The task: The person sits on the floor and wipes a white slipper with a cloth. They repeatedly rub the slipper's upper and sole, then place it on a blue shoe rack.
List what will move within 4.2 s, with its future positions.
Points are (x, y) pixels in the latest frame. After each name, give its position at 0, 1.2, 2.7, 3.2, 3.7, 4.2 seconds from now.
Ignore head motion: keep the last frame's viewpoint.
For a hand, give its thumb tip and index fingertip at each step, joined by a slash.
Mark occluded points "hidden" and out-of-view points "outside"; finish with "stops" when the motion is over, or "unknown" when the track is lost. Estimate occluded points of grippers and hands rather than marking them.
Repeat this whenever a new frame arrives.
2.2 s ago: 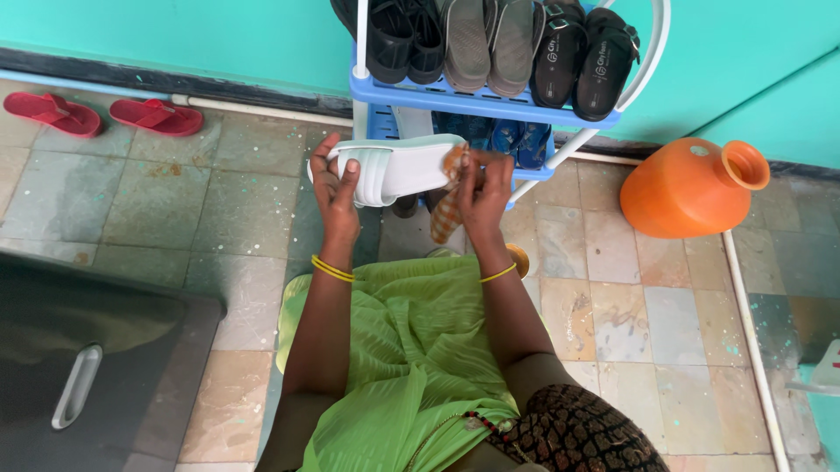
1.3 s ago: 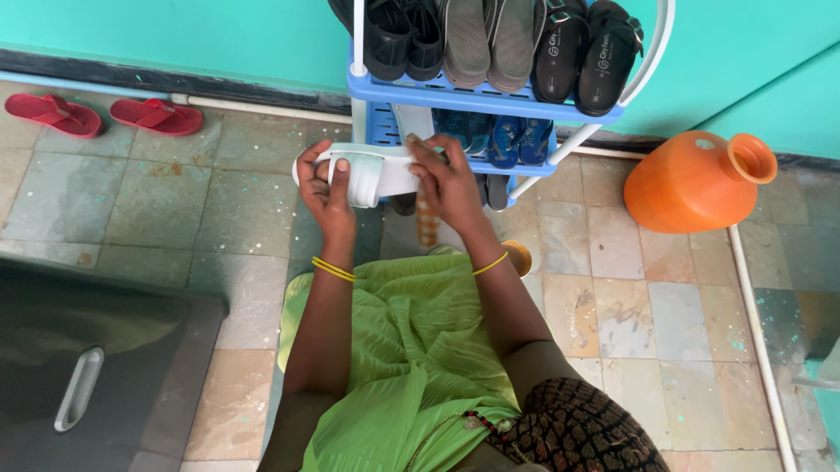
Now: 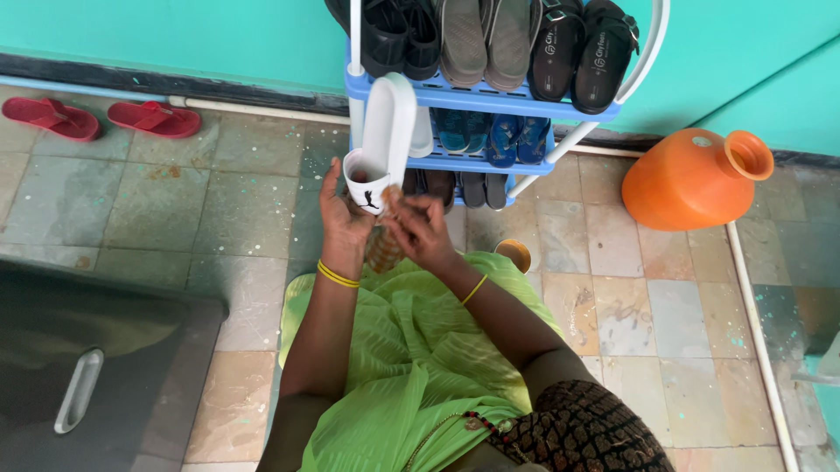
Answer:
white slide slipper: (382, 142) (397, 161) (329, 140) (327, 139) (319, 140) (334, 129)
orange checked cloth: (386, 239) (422, 220) (393, 279) (382, 224) (410, 275) (376, 221)
left hand: (333, 163)/(359, 163) (340, 163)/(357, 158) (286, 178)/(324, 164) (295, 163)/(318, 152) (298, 162)/(317, 154) (313, 158)/(331, 146)
right hand: (387, 224)/(393, 199) (422, 194)/(414, 172) (370, 254)/(364, 243) (370, 200)/(358, 179) (380, 248)/(367, 242) (383, 195)/(372, 173)

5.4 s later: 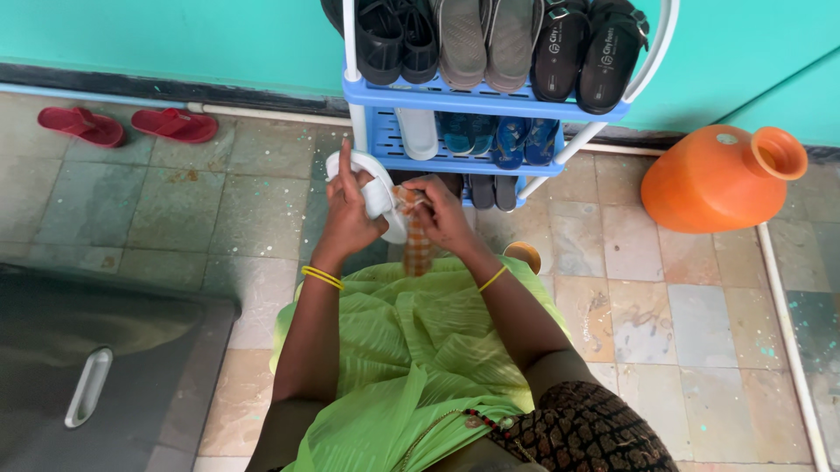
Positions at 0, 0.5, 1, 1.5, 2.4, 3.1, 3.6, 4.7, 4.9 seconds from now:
white slide slipper: (374, 195) (361, 190) (392, 212) (375, 189) (390, 182) (410, 136) (387, 138) (380, 118) (380, 118)
white slide slipper: (417, 132) (417, 132) (417, 132) (417, 132) (417, 132) (417, 132) (417, 132) (417, 132) (401, 147)
orange checked cloth: (415, 233) (427, 232) (454, 231) (422, 282) (408, 264) (398, 213) (383, 158) (387, 147) (389, 144)
left hand: (383, 221)/(342, 145) (391, 208)/(401, 166) (411, 238)/(432, 196) (385, 216)/(343, 144) (345, 156)/(356, 136) (311, 148)/(328, 144) (340, 150)/(344, 146) (357, 152)/(359, 144) (357, 152)/(359, 144)
right hand: (420, 204)/(410, 185) (423, 190)/(414, 173) (440, 177)/(436, 163) (370, 249)/(378, 219) (383, 214)/(392, 219) (405, 153)/(412, 159) (387, 96)/(391, 93) (405, 72)/(395, 74) (407, 69)/(399, 68)

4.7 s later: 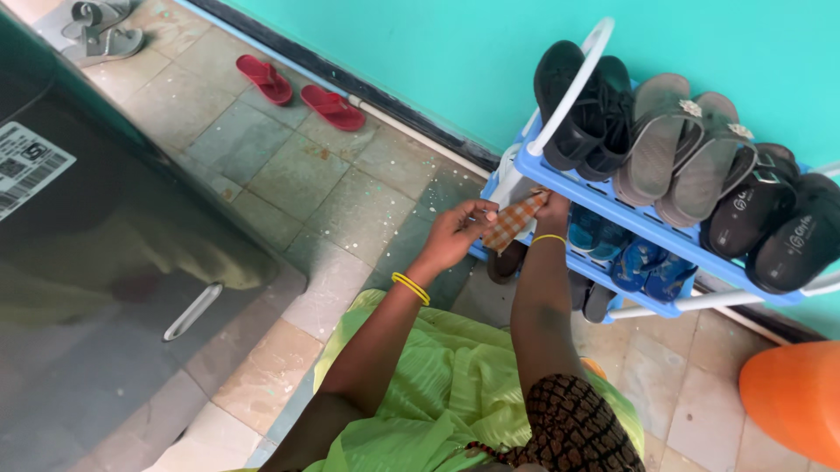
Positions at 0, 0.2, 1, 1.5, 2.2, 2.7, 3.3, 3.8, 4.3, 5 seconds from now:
white slide slipper: (530, 216) (531, 229) (536, 238) (533, 270) (515, 258) (519, 254) (504, 237) (499, 235) (491, 231) (520, 247)
orange checked cloth: (513, 220) (517, 218) (521, 289) (504, 305) (627, 400) (528, 287) (503, 289) (524, 246) (515, 300) (520, 299)
left hand: (492, 218)/(495, 211) (492, 218)/(495, 210) (487, 222)/(489, 214) (490, 226)/(488, 221) (486, 230)/(478, 226) (514, 264)/(508, 246) (497, 229)/(483, 217) (495, 225)/(482, 217) (484, 215)/(473, 214) (513, 257)/(517, 245)
right hand: (559, 159)/(548, 156) (563, 157)/(555, 153) (548, 237)/(538, 238) (499, 261)/(499, 251) (791, 374)/(660, 368) (531, 256)/(546, 232) (524, 258)/(524, 232) (518, 255)/(528, 230) (522, 251)/(521, 233) (529, 244)/(537, 226)

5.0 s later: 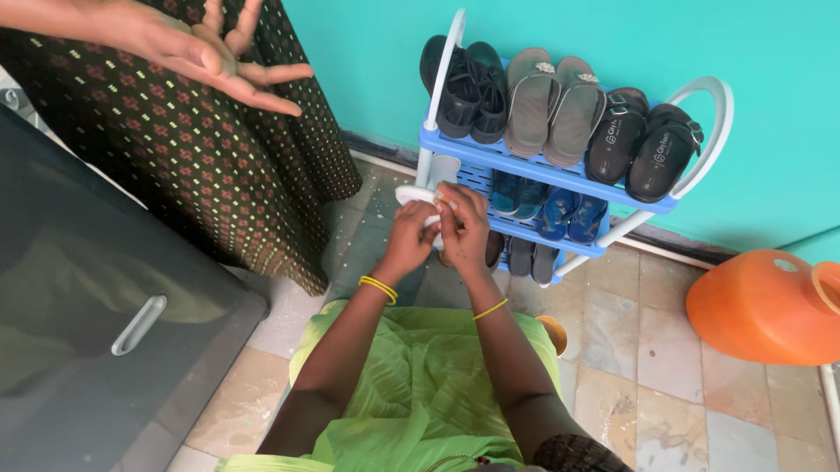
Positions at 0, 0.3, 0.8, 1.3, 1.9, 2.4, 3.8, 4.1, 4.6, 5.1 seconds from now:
white slide slipper: (424, 203) (420, 204) (406, 198) (414, 204) (399, 192) (418, 199) (423, 200) (437, 206) (430, 210) (416, 198)
orange checked cloth: (445, 256) (447, 253) (450, 210) (479, 257) (453, 247) (490, 244) hidden (461, 277) (457, 265) (464, 250)
left hand: (438, 225)/(439, 213) (435, 214)/(428, 209) (402, 197)/(400, 199) (434, 221)/(432, 209) (376, 182)/(375, 186) (422, 199)/(419, 202) (420, 199)/(420, 200) (454, 224)/(450, 215) (443, 223)/(438, 214) (393, 188)/(394, 188)
right hand: (442, 206)/(443, 188) (444, 207)/(443, 194) (446, 206)/(450, 193) (431, 204)/(431, 191) (460, 204)/(454, 186) (453, 201)/(449, 187) (468, 205)/(464, 185) (461, 205)/(463, 188) (451, 206)/(447, 189) (475, 201)/(471, 183)

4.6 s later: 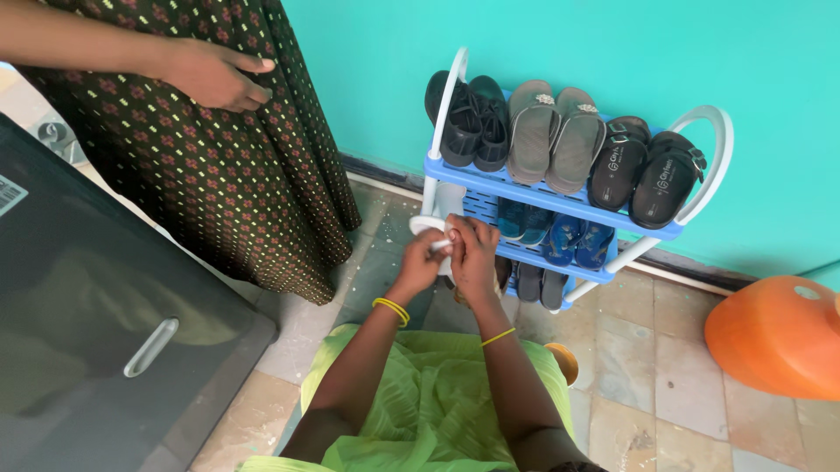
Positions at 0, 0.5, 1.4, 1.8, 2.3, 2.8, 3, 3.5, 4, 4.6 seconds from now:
white slide slipper: (436, 236) (422, 225) (432, 231) (429, 234) (429, 233) (444, 221) (441, 225) (454, 220) (435, 212) (405, 235)
orange checked cloth: (461, 291) (468, 276) (441, 276) (467, 300) (462, 291) (458, 282) (461, 286) (458, 292) (443, 295) (432, 266)
left hand: (449, 249)/(444, 240) (400, 216)/(401, 216) (436, 235)/(436, 232) (435, 241)/(435, 229) (494, 321)/(465, 253) outside outside (457, 263)/(456, 247) (446, 231)/(434, 214) (409, 230)/(409, 233)
right hand: (455, 233)/(451, 217) (478, 228)/(474, 210) (461, 244)/(458, 219) (457, 253)/(446, 221) (442, 246)/(460, 216) (472, 230)/(474, 199) (472, 233)/(471, 201) (475, 226)/(487, 203) (454, 226)/(473, 203) (451, 228)/(459, 195)

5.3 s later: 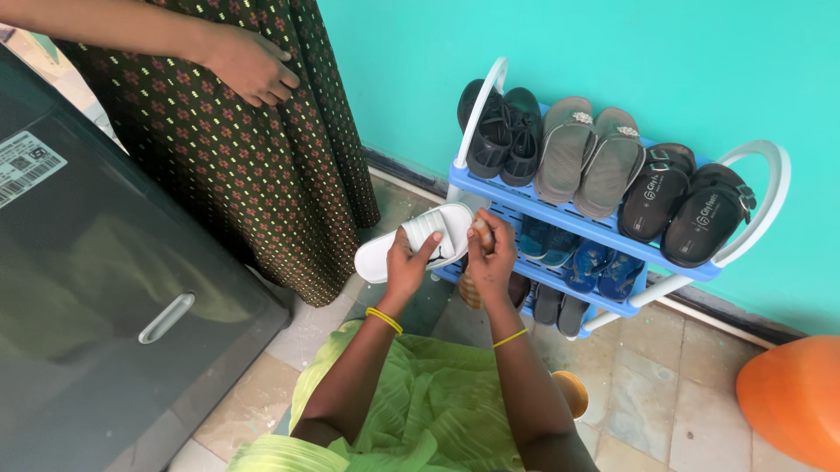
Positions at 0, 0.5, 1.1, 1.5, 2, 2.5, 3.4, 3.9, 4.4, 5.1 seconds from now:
white slide slipper: (415, 244) (418, 251) (403, 244) (405, 247) (397, 239) (397, 247) (412, 248) stops
orange checked cloth: (471, 279) (472, 283) (470, 285) (474, 290) (458, 293) (447, 293) (429, 236) (424, 246) (445, 297) (470, 289)
left hand: (436, 235)/(425, 230) (457, 257)/(433, 248) (445, 250)/(418, 229) (451, 258)/(426, 246) (446, 247)/(424, 239) (422, 230)/(414, 230) (389, 230)/(403, 224) (386, 227)/(403, 222) (416, 230)/(411, 231) (442, 246)/(430, 241)
right hand: (471, 229)/(483, 212) (476, 227)/(481, 209) (460, 235)/(456, 221) (460, 242)/(458, 224) (453, 242)/(451, 225) (451, 234)/(455, 217) (426, 252)/(428, 238) (421, 257)/(423, 245) (451, 234)/(454, 220) (457, 241)/(450, 230)

